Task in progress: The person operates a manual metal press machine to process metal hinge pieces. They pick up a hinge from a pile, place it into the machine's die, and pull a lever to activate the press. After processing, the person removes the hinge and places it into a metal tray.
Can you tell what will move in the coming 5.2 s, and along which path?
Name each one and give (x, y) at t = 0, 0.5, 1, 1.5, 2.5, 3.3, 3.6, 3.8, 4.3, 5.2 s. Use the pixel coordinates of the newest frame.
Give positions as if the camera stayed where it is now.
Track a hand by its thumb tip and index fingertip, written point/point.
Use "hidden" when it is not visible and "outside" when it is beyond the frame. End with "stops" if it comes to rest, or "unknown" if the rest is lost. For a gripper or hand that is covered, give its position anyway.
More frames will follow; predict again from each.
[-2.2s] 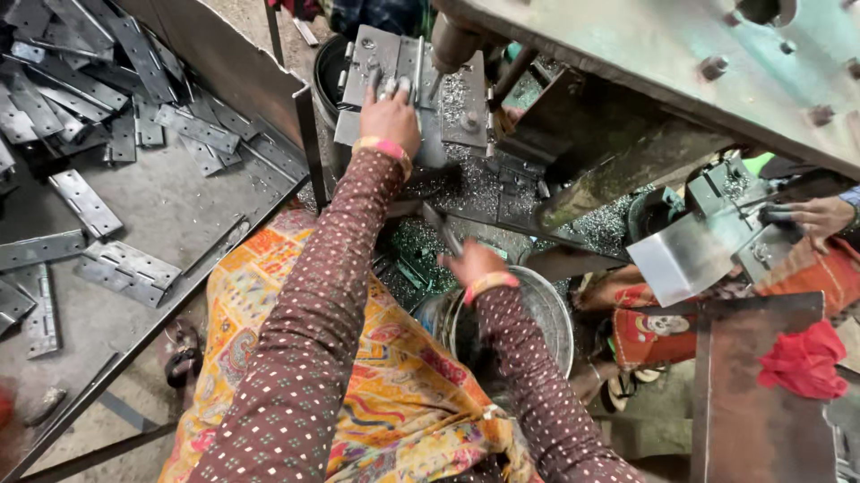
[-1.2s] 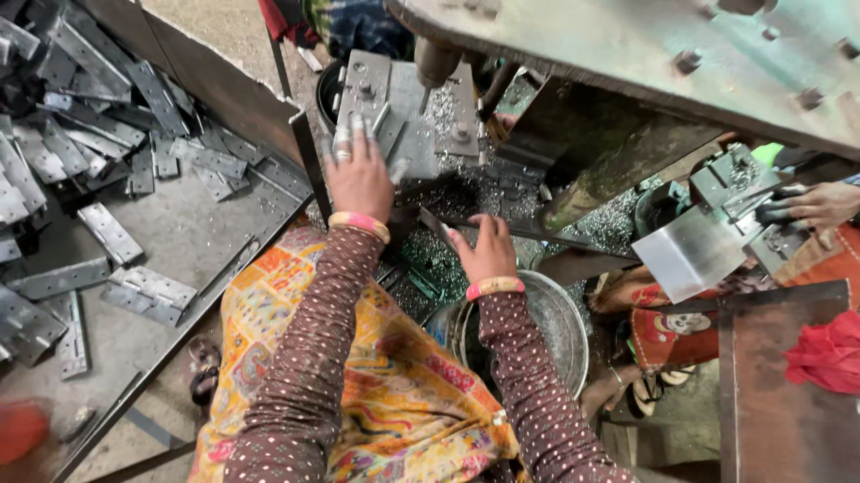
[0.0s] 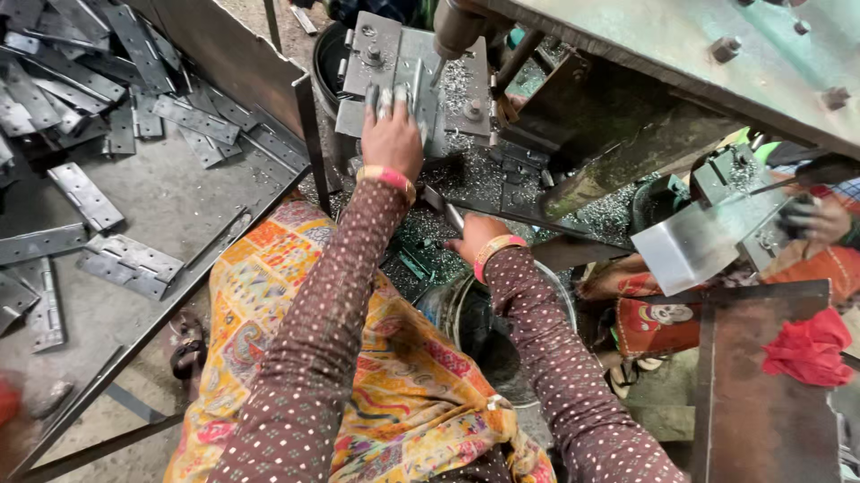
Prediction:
metal press lever: (451, 216) (451, 223) (444, 232) (454, 236) (463, 219) (459, 222) (459, 220) (460, 219) (459, 222) (453, 215)
steel hinge: (417, 94) (418, 91) (422, 70) (418, 42) stops
steel hinge: (196, 119) (196, 119) (196, 119) (196, 119) (171, 108) (193, 133) (203, 135) (194, 136) (217, 127) (415, 128)
left hand: (413, 131)/(402, 128) (418, 134)/(412, 118) (416, 126)/(411, 124) (418, 99)/(415, 98) (187, 140)/(198, 120) (205, 157)/(185, 141) (207, 166)/(191, 144) (203, 165)/(171, 146) (210, 147)/(177, 117) (426, 176)/(398, 141)
right hand: (451, 247)/(473, 237) (445, 251)/(470, 236) (439, 256)/(461, 242) (444, 261)/(463, 261) (452, 242)/(475, 240) stops

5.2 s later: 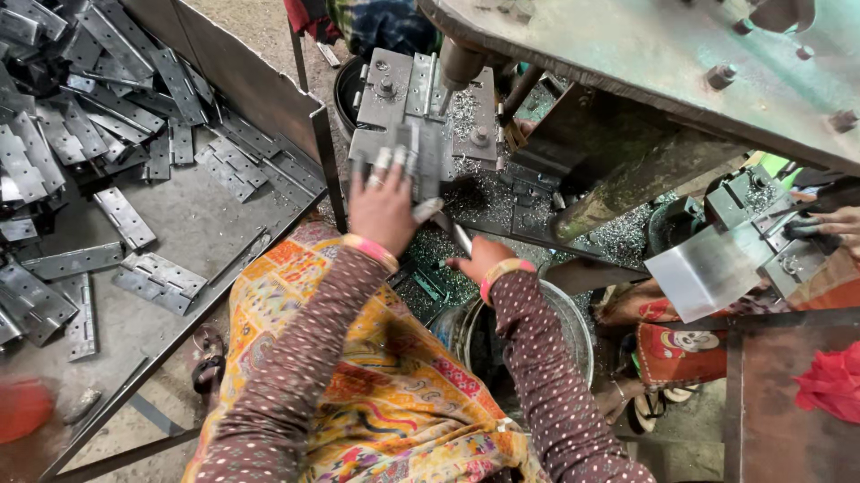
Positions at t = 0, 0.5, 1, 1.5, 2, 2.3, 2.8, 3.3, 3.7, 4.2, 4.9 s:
metal press lever: (460, 236) (456, 265) (463, 246) (464, 236) (465, 233) (459, 267) (464, 247) (460, 244) (462, 247) (456, 264) (459, 262)
steel hinge: (418, 154) (424, 131) (426, 112) (429, 106) (432, 92) (438, 82) (428, 165) (388, 148) (414, 152) (427, 132) (431, 113)
left hand: (430, 199)/(404, 166) (419, 165)/(415, 155) (423, 150)/(416, 138) (424, 151)/(420, 145) (423, 140)/(421, 133) (424, 129)/(421, 128) (425, 209)/(421, 191) (445, 138)/(440, 133) (421, 184)/(386, 156) (421, 165)/(415, 152) (424, 155)/(418, 153)
right hand: (449, 265)/(478, 260) (451, 284)/(468, 284) (455, 270)/(476, 261) (459, 267)/(486, 260) (460, 267)/(486, 256) (450, 279)/(468, 280) (474, 221)/(496, 219) (477, 224)/(499, 220) (475, 229)/(495, 224) (443, 279)/(471, 268) (450, 285)/(471, 279)

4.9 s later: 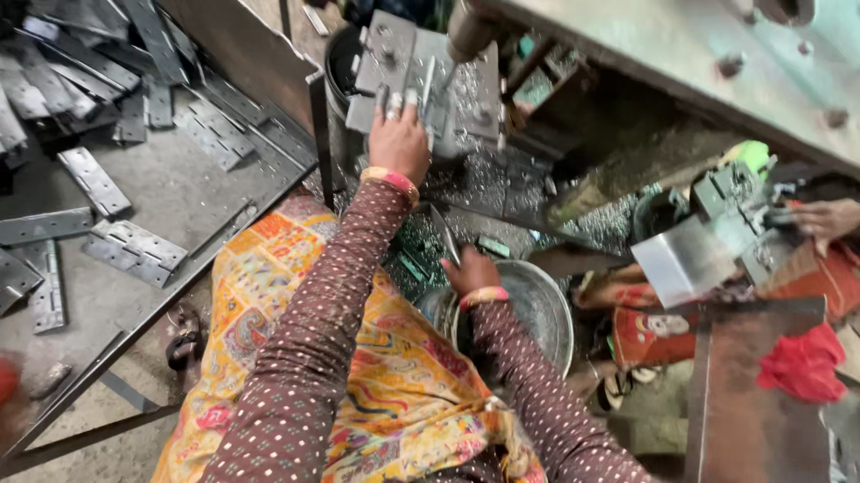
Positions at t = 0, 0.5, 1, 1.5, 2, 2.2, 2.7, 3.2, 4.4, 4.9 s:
metal press lever: (449, 244) (443, 247) (454, 236) (457, 228) (458, 230) (457, 223) (459, 223) (460, 228) (452, 247) (462, 221)
steel hinge: (427, 91) (426, 79) (433, 57) stops
steel hinge: (215, 134) (215, 134) (215, 134) (215, 134) (215, 134) (191, 124) (206, 135) (302, 85) (431, 118) (432, 90)
left hand: (421, 133)/(413, 131) (424, 127)/(417, 124) (424, 106)/(417, 114) (423, 107)/(416, 108) (320, 121)/(312, 107) (247, 137)/(207, 126) (209, 131)/(201, 121) (291, 103)/(288, 80) (432, 135)/(420, 128) (431, 128)/(421, 114)
right hand: (439, 267)/(460, 262) (439, 268)/(458, 260) (443, 258)/(467, 251) (447, 256)/(474, 247) (449, 250)/(472, 245) (448, 245)/(473, 239) (446, 243)/(470, 241) (448, 252)/(476, 247) (446, 266)/(465, 262) (455, 247)/(477, 246)

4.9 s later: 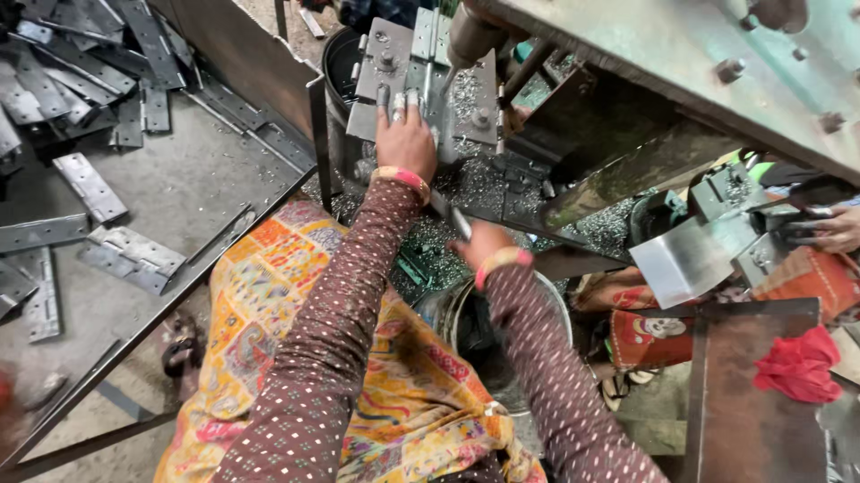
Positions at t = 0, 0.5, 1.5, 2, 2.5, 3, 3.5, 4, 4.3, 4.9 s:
metal press lever: (458, 223) (456, 220) (452, 230) (449, 243) (466, 226) (462, 229) (456, 224) (443, 235) (443, 245) (441, 246)
steel hinge: (426, 94) (428, 84) (424, 65) (430, 56) (432, 146) (389, 132) (421, 128) (420, 109) (421, 97) (423, 79)
left hand: (426, 131)/(416, 117) (424, 135)/(419, 136) (425, 114)/(415, 110) (418, 100)/(406, 113) (429, 182)/(427, 163) (425, 134)/(425, 116) (435, 142)/(414, 124) (415, 143)/(410, 134) (419, 124)/(410, 112) (425, 121)/(415, 117)
right hand: (451, 250)/(473, 247) (453, 251)/(476, 245) (446, 258)/(468, 247) (443, 269)/(462, 268) (482, 203)/(499, 200) (477, 204)/(494, 200) (460, 215)/(482, 208) (441, 265)/(462, 251) (437, 265)/(456, 262) (436, 267)/(455, 264)

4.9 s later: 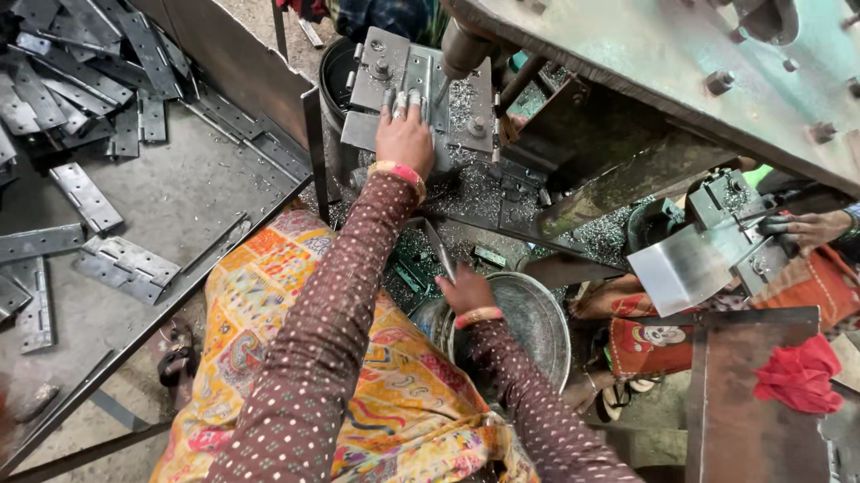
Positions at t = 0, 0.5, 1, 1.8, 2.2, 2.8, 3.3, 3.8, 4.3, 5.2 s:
metal press lever: (442, 255) (457, 247) (452, 239) (463, 238) (454, 244) (452, 249) (458, 231) (454, 247) (450, 255) (461, 239)
steel hinge: (128, 268) (128, 268) (128, 268) (163, 258) (262, 181) (423, 140) (425, 125) (431, 110) (432, 94) (430, 155)
left hand: (428, 131)/(417, 127) (428, 125)/(420, 125) (303, 182)/(298, 176) (115, 261)/(115, 236) (263, 217)/(277, 196) (420, 176)/(415, 174) (436, 161)/(417, 159) (424, 153)/(416, 148) (427, 140)/(418, 145) (436, 200)/(432, 180)
right hand: (437, 276)/(456, 273) (446, 273)/(469, 276) (442, 259)/(466, 260) (452, 259)/(475, 258) (447, 265)/(472, 263) (443, 272)/(468, 267) (450, 257)/(472, 254) (445, 271)/(466, 263) (439, 279)/(461, 276) (473, 221)/(495, 218)

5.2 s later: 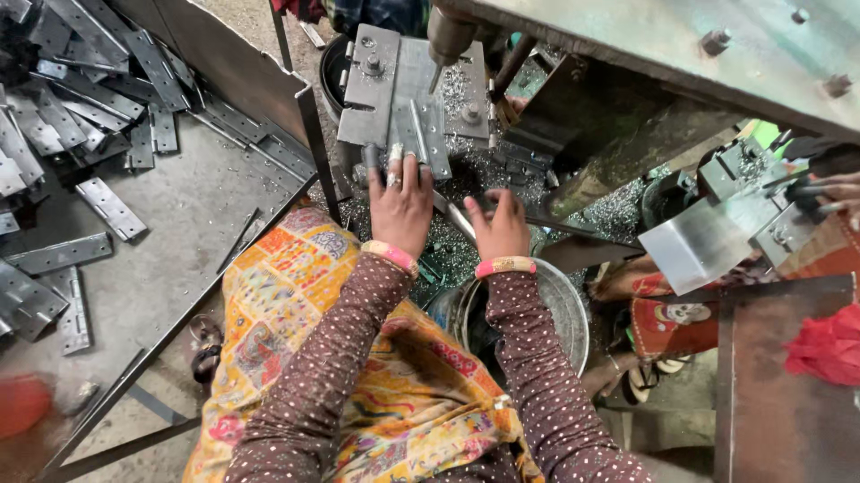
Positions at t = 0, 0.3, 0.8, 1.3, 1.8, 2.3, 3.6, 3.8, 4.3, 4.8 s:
steel hinge: (419, 137) (418, 133) (398, 124) (418, 114) (418, 100) (423, 88) (412, 54) stops
steel hinge: (110, 208) (110, 208) (110, 208) (110, 208) (110, 208) (110, 208) (110, 208) (110, 208) (71, 216) (189, 157)
left hand: (428, 182)/(423, 162) (437, 145)/(429, 145) (405, 135)/(363, 104) (417, 148)/(409, 137) (414, 138)/(407, 132) (415, 137)/(410, 134) (336, 116)/(329, 109) (178, 184)/(159, 168) (99, 212)/(63, 207) (175, 167)/(147, 143)
right hand: (468, 201)/(492, 197) (475, 197)/(497, 191) (472, 202)/(495, 197) (454, 237)/(481, 212) (453, 246)/(478, 231) (456, 252)/(481, 240) (452, 248)/(477, 245) (446, 242)/(469, 233) (440, 242)/(465, 245) (450, 249)/(477, 243)

